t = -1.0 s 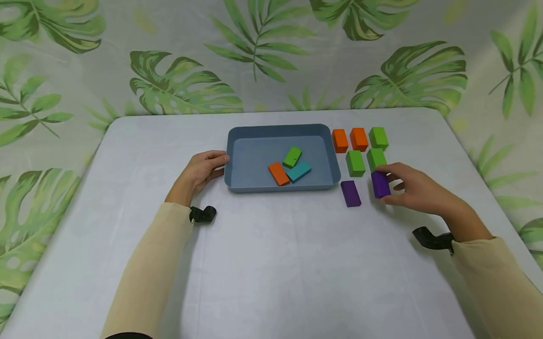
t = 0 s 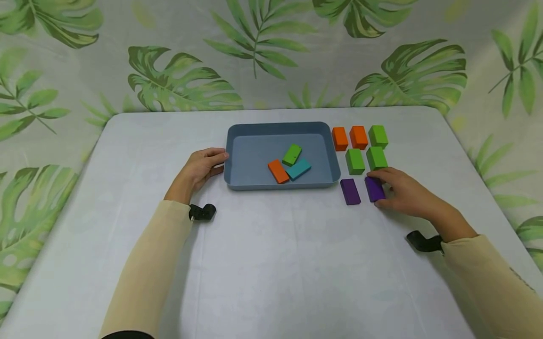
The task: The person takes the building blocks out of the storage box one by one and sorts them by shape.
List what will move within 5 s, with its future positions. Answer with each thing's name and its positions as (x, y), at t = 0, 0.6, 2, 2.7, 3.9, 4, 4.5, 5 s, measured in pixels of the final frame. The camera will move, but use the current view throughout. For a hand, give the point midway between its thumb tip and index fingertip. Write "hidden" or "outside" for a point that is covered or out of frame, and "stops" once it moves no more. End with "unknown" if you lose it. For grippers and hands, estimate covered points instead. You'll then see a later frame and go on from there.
flat orange block: (277, 171) (277, 171) (277, 171) (277, 172) (273, 170) (273, 170) (273, 163) (280, 157)
right hand: (373, 190) (380, 185) (302, 164) (281, 170) (275, 171) (275, 171) (275, 164) (281, 158)

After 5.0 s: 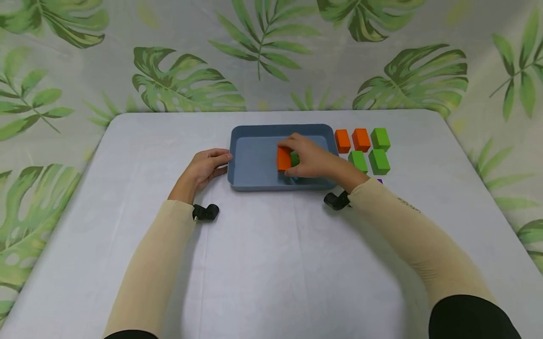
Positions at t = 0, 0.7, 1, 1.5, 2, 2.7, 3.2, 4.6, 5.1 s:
flat orange block: (283, 158) (309, 148) (322, 144) (352, 146) (381, 145) (414, 159) (404, 178) (402, 187) (402, 187)
right hand: (284, 159) (311, 149) (324, 145) (353, 147) (380, 146) (411, 159) (404, 177) (414, 171) (390, 157)

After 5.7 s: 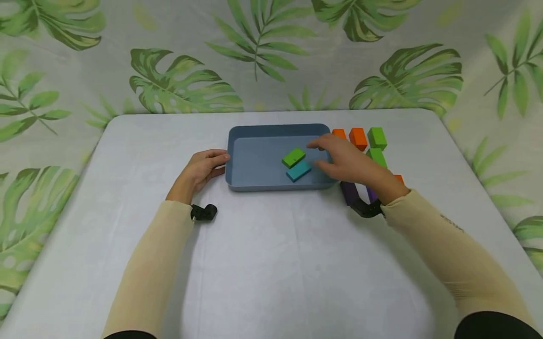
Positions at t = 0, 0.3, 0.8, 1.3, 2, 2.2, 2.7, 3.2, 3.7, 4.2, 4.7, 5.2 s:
flat teal block: (299, 170) (299, 170) (295, 170) (296, 166) (297, 166) (297, 164) (303, 158) (316, 152) (342, 156) (381, 166) (410, 164) (417, 175)
right hand: (315, 156) (306, 161) (297, 172) (298, 167) (297, 166) (297, 164) (303, 157) (316, 153) (342, 157) (379, 168) (408, 166) (415, 177)

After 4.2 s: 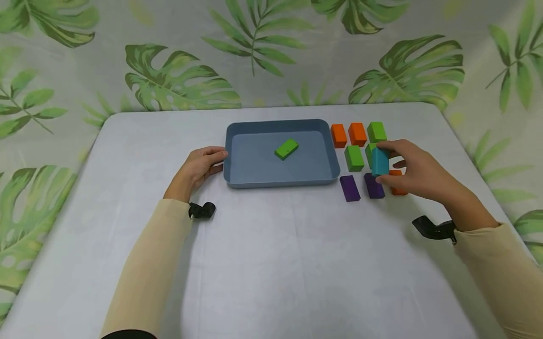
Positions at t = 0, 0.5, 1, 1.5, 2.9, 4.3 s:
flat teal block: (380, 162) (410, 159) (417, 170) (417, 178) stops
right hand: (379, 164) (408, 161) (415, 172) (416, 178) (418, 162) (296, 146)

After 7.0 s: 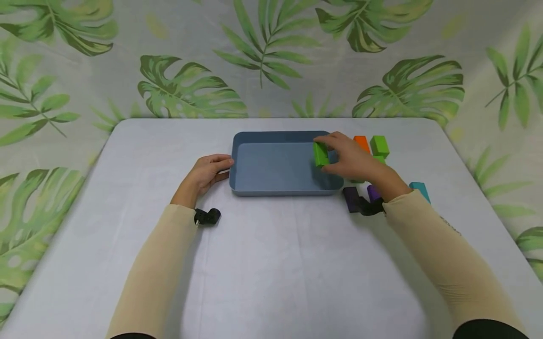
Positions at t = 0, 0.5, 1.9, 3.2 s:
flat green block: (321, 153) (357, 156) (442, 178) (438, 192)
right hand: (321, 156) (356, 157) (438, 180) (442, 187)

